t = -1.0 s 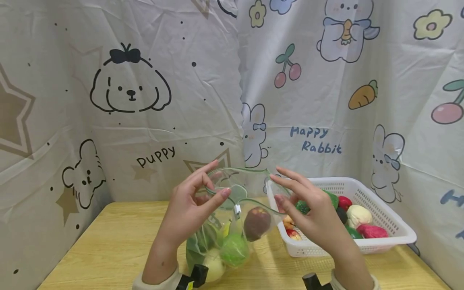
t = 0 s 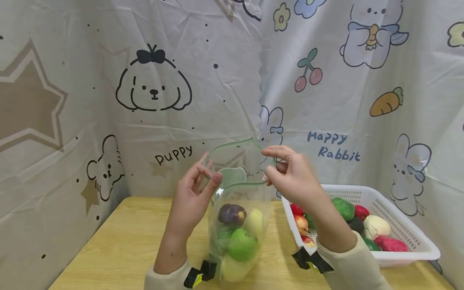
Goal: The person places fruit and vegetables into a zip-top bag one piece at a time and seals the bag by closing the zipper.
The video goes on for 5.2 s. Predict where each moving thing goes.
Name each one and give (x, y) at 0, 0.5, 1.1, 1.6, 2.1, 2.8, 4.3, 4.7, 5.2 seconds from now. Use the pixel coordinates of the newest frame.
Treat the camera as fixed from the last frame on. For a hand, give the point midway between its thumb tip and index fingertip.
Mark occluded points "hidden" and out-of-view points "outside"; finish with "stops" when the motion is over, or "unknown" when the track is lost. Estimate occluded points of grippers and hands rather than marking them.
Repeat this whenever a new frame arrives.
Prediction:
clear zip-top bag with green zipper: (238, 211) (237, 210) (242, 211) (242, 210) (241, 210) (241, 207) (251, 215) stops
red wax apple with pale tip: (308, 242) (308, 242) (308, 242) (306, 236) (304, 231) (318, 206) (321, 172) (310, 174) (289, 182)
left hand: (213, 178) (213, 175) (215, 177) (214, 177) (216, 176) (214, 178) (238, 191) stops
right hand: (260, 162) (268, 165) (292, 193) unknown

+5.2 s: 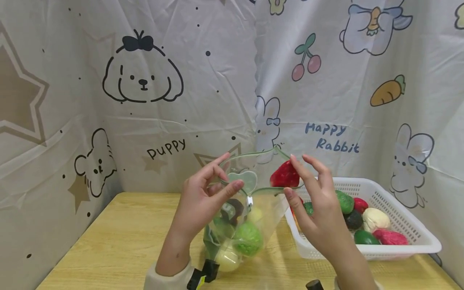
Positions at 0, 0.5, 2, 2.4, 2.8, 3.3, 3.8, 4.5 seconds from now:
clear zip-top bag with green zipper: (244, 209) (243, 209) (236, 210) (235, 210) (238, 210) (239, 209) (244, 213) (243, 215)
red wax apple with pale tip: (286, 175) (266, 220) (263, 218) (263, 218) (263, 218) (263, 218) (263, 218) (269, 224)
red and orange wax apple: (296, 219) (296, 219) hidden (304, 230) (309, 229) (318, 192) (314, 178) (288, 180)
left hand: (230, 184) (223, 180) (190, 176) (190, 174) (197, 175) (198, 174) (206, 177) (220, 180)

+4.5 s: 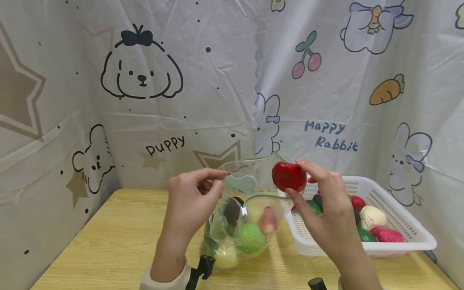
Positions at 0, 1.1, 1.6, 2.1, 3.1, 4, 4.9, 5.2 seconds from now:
clear zip-top bag with green zipper: (243, 212) (235, 209) (234, 206) (233, 205) (239, 209) stops
red and orange wax apple: (289, 177) (251, 208) stops
glossy red toy fruit: (293, 200) (293, 200) (293, 198) (292, 196) (316, 142) (269, 150) (266, 160) (265, 160)
left hand: (220, 177) (197, 174) (192, 173) (190, 172) (201, 172) (205, 173) stops

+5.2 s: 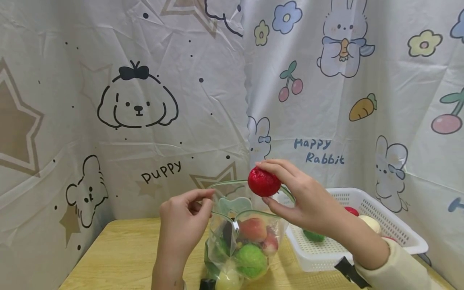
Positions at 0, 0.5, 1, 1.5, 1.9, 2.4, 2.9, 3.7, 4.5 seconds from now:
glossy red toy fruit: (264, 180) (233, 253) stops
bumpy green avocado: (314, 234) (314, 234) (314, 234) (312, 229) (311, 229) (313, 235) (314, 228) (302, 171) (272, 187)
right hand: (255, 183) (259, 179) (292, 182) (302, 222) (298, 226) (300, 232) (299, 224) (292, 170) (263, 185)

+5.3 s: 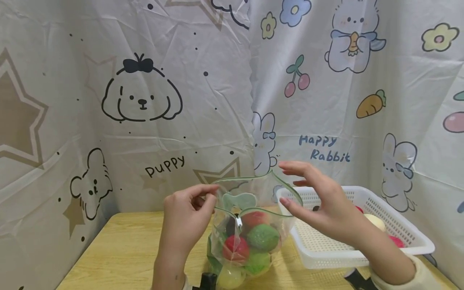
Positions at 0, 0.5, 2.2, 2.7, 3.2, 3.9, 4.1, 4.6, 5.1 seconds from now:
smooth dark green lime: (368, 244) (368, 244) (337, 238) (322, 213) (312, 172) (268, 184) (260, 187) (255, 190) (238, 229)
right hand: (275, 182) (307, 185) (321, 233) (306, 211) (295, 170) (250, 185) (243, 188) (239, 193) (240, 193)

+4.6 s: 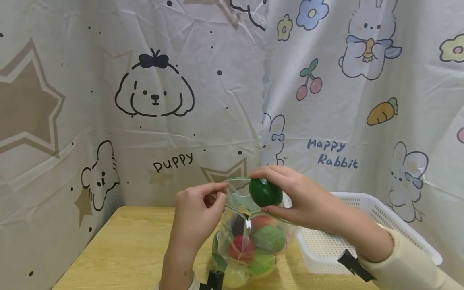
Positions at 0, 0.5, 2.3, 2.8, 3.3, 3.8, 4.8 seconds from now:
smooth dark green lime: (265, 191) (246, 229) stops
pink-red toy cabbage: hidden hidden hidden hidden (368, 247) (362, 232) (313, 183)

